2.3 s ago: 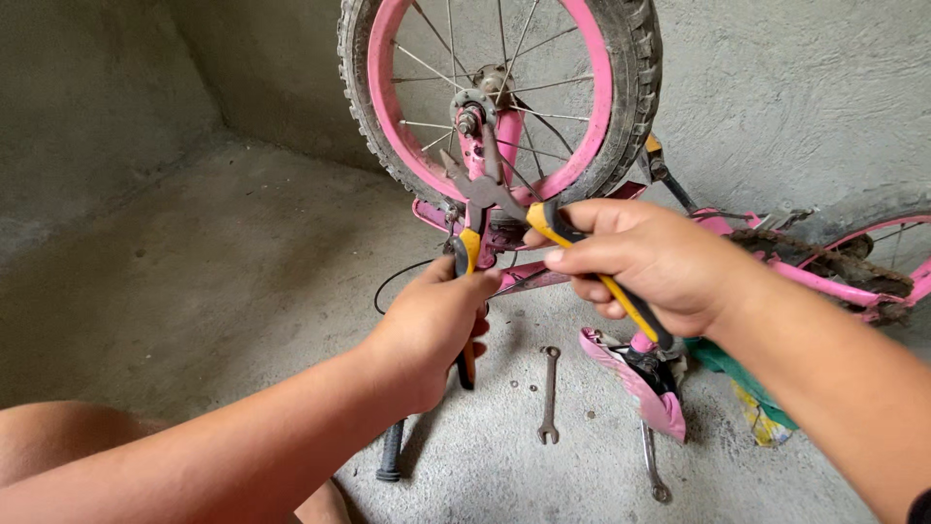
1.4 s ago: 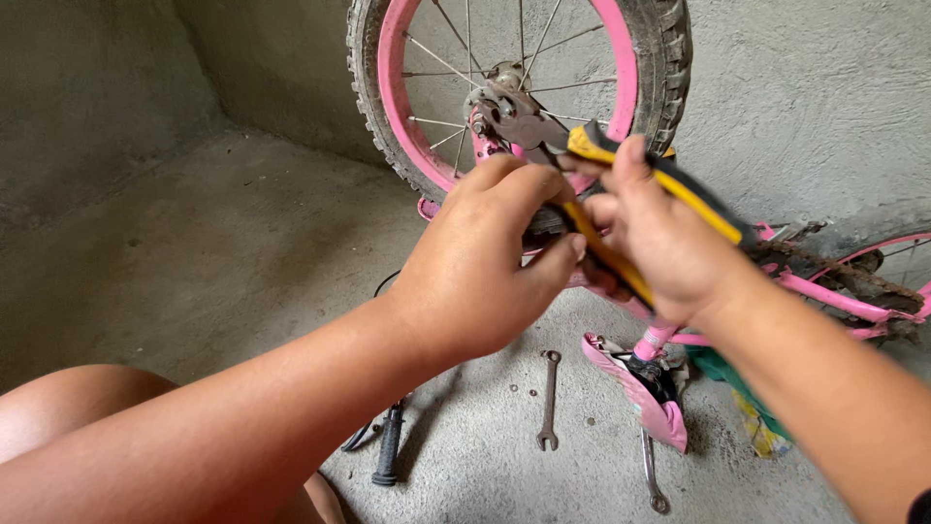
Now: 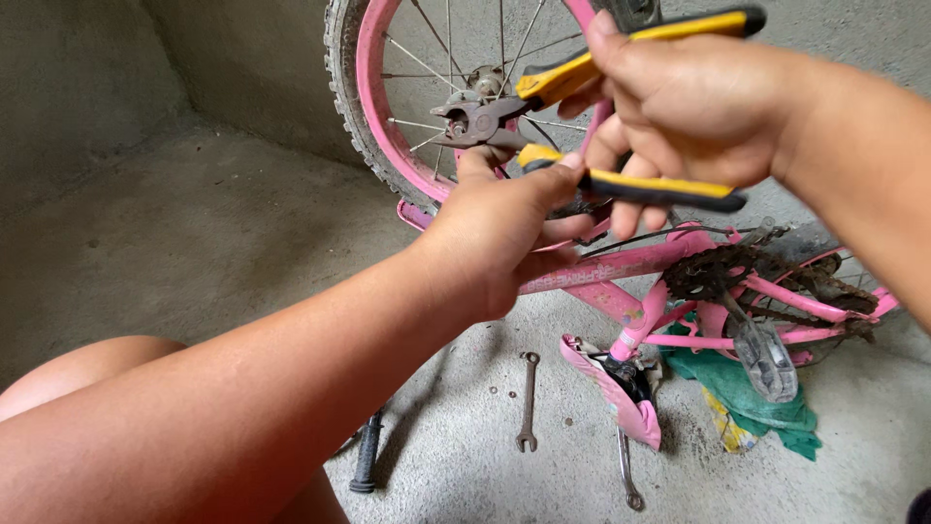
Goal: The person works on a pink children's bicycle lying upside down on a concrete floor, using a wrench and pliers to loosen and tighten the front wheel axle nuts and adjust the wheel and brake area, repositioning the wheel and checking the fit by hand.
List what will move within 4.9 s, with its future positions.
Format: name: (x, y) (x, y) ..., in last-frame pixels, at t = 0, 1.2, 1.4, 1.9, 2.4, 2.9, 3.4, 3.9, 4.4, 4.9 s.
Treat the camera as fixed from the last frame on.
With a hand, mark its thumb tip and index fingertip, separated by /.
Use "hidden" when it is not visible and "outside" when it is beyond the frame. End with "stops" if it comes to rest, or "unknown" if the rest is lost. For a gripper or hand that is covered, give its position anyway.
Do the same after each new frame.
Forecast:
yellow and black pliers: (560, 124) (536, 151) (535, 155) (533, 166) (551, 163) (553, 146) (601, 106) (604, 122) (614, 127) (616, 109)
left hand: (567, 156)/(525, 159) (553, 184)/(539, 182) (552, 183)/(538, 184) (554, 191)/(540, 183) (549, 156)/(568, 169) (590, 246)/(536, 212) (614, 166)/outside (622, 171)/(620, 18) (617, 173)/(633, 13) (620, 168)/outside
right hand: (586, 29)/(563, 153) (685, 79)/(657, 72) (683, 99)/(653, 91) (629, 137)/(606, 155) (639, 145)/(570, 225) (627, 110)/(575, 213) (664, 21)/(594, 129) (656, 228)/outside (627, 211)/(631, 187) (656, 190)/(629, 166)

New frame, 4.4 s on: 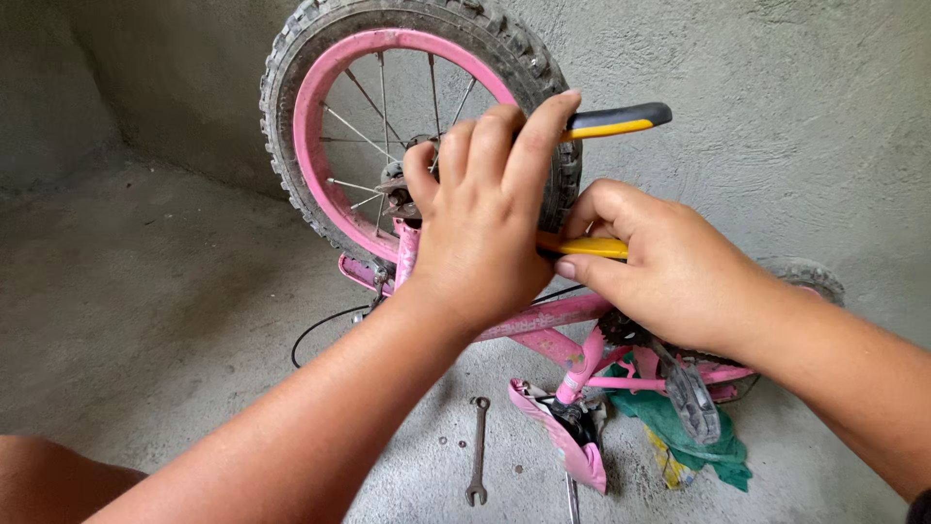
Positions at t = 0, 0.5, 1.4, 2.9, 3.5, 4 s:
yellow and black pliers: (553, 189) (553, 174) (530, 173) (537, 174) (545, 174) (544, 196)
left hand: (557, 229)/(562, 96) (559, 225)/(581, 63) (558, 96)/(569, 38) (521, 208)/(532, 54) (538, 204)/(504, 61) (548, 222)/(534, 88)
right hand: (567, 265)/(571, 241) (591, 248)/(567, 224) (575, 279)/(553, 251) (597, 234)/(545, 25) (609, 198)/(528, 43) (602, 239)/(556, 77)

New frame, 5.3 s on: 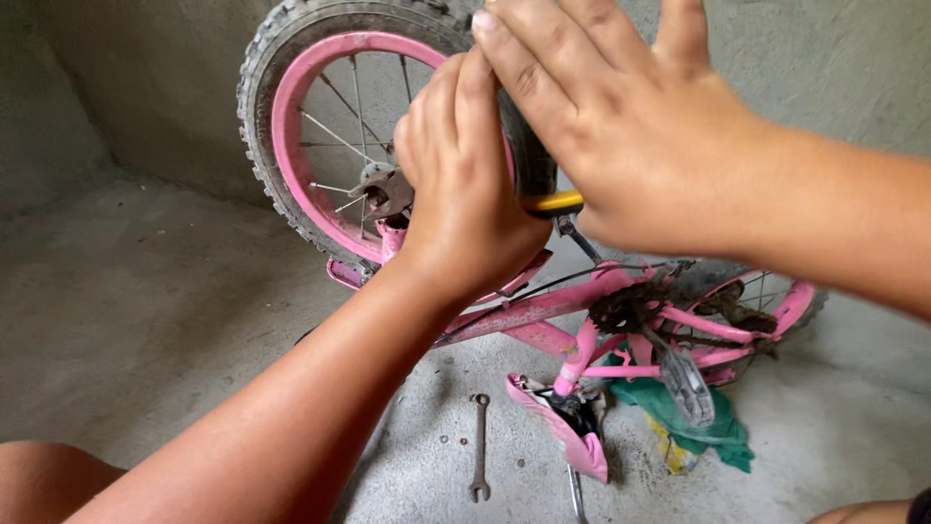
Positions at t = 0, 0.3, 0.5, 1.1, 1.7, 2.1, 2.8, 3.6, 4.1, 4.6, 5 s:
yellow and black pliers: (516, 167) (509, 137) (518, 177) (487, 331) (459, 321) (500, 279) (679, 202) (634, 234) (619, 237) (598, 238) (607, 232)
left hand: (528, 187)/(478, 33) (525, 171)/(464, 17) (521, 201)/(505, 59) (451, 337)/(504, 285) (405, 197)/(359, 209) (409, 185)/(361, 214) (174, 62)/(271, 119) (256, 90)/(158, 31) (325, 254)/(290, 244) (290, 150)/(236, 131) (302, 208)/(196, 208)
right hand: (587, 165)/(487, 21) (621, 134)/outside (601, 208)/(518, 38) (480, 327)/(477, 335) (527, 372)/(527, 367) (583, 347)/(583, 340) (716, 280)/(723, 290) (674, 299)/(691, 314) (665, 304)/(682, 315) (652, 312)/(671, 325) (664, 305)/(682, 320)

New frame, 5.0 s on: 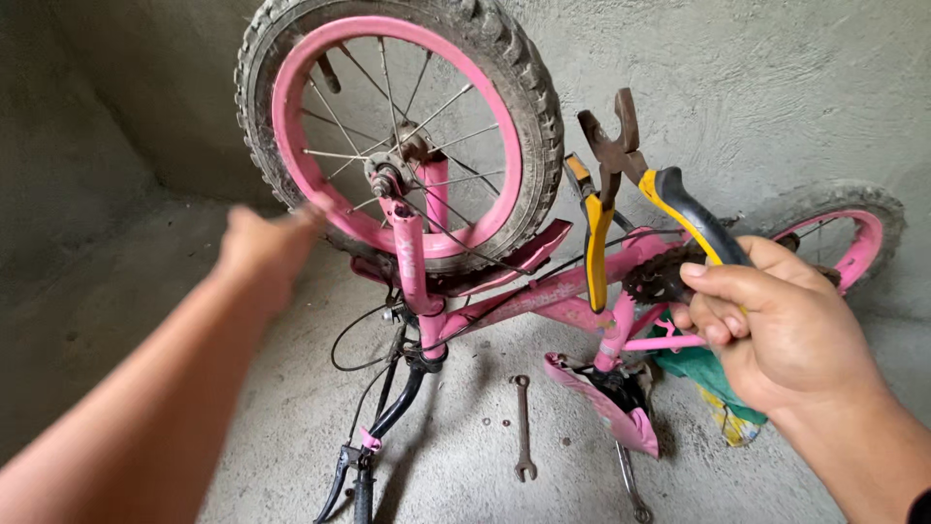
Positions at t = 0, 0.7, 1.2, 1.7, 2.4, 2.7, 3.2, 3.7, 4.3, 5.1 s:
yellow and black pliers: (633, 201) (664, 212) (464, 373) (426, 376) (414, 364) (417, 361) (447, 347) (469, 386) (467, 357) (360, 357)
pink bicycle front wheel: (400, 140) (412, 147) (415, 158) stops
left hand: (331, 207)/(236, 217) (385, 278)/(342, 289) (492, 410)/(504, 426) (422, 407)/(419, 425) (399, 371)/(399, 392) (409, 371)/(421, 382) (487, 370)/(510, 387) (383, 268)/(361, 276) (375, 262)/(365, 275) (324, 372)/(308, 391)
right hand: (701, 272)/(722, 285) (751, 299)/(748, 294) (509, 385)/(519, 406) (475, 412)/(483, 446) (453, 389)/(446, 423) (434, 369)/(438, 388) (480, 376)/(467, 339) (524, 426)/(529, 411) (505, 411)/(521, 400) (379, 397)/(387, 409)

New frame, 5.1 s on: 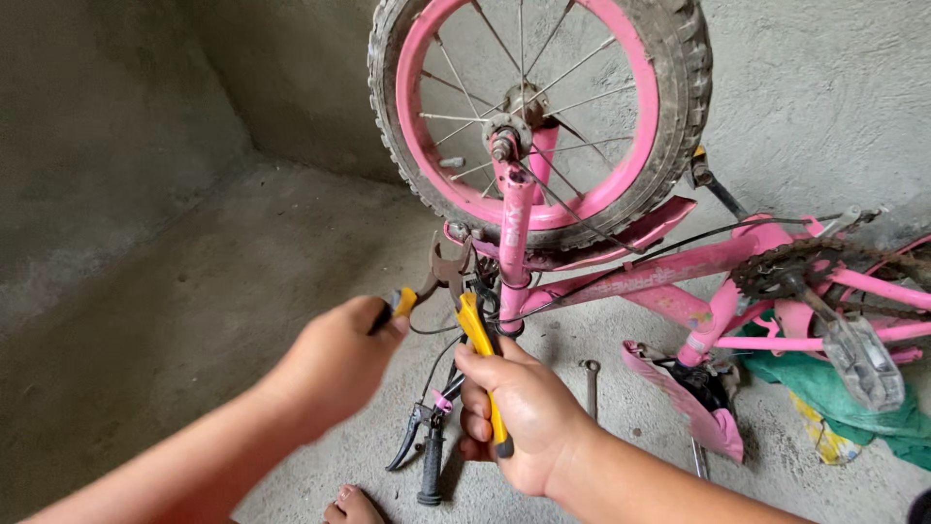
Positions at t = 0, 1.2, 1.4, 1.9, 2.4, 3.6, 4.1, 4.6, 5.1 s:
left hand: (409, 318)/(391, 336) (412, 299)/(400, 319) (412, 298)/(404, 320) (427, 287)/(404, 335) (502, 418)/(411, 344) (498, 369)/(478, 377) (423, 344)/(430, 332) (415, 338)/(418, 328) (414, 320)/(409, 324)
right hand: (461, 349)/(467, 362) (432, 326)/(403, 327) (426, 325)/(396, 329) (434, 308)/(407, 319) (445, 289)/(407, 309) (454, 313)/(425, 338) (454, 321)/(411, 321) (443, 317)/(399, 324) (436, 314)/(404, 319)

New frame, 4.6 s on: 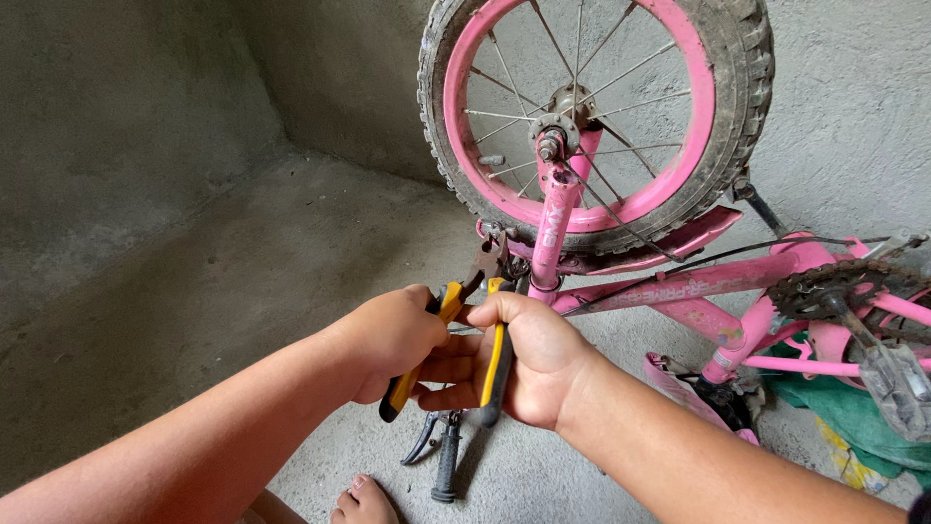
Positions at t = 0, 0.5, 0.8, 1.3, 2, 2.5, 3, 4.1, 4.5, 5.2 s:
yellow and black pliers: (473, 309) (465, 307) (469, 305) (467, 311) (459, 310) (455, 317) (467, 316) (552, 349) (599, 401) (538, 317)
left hand: (442, 334)/(444, 325) (443, 316)/(436, 320) (482, 307)/(438, 331) (509, 442)/(393, 329) (477, 415)/(395, 352) (470, 418)/(393, 344) (480, 411)/(465, 402) (482, 254)/(496, 220) (483, 259)/(505, 225) (454, 254)/(462, 224)
right hand: (474, 315)/(429, 319) (466, 311)/(433, 315) (476, 286)/(426, 310) (463, 289)/(423, 311) (449, 286)/(439, 302) (444, 296)/(442, 309) (442, 290)/(444, 313) (570, 375)/(549, 355) (602, 422)/(580, 404) (528, 336)/(528, 326)

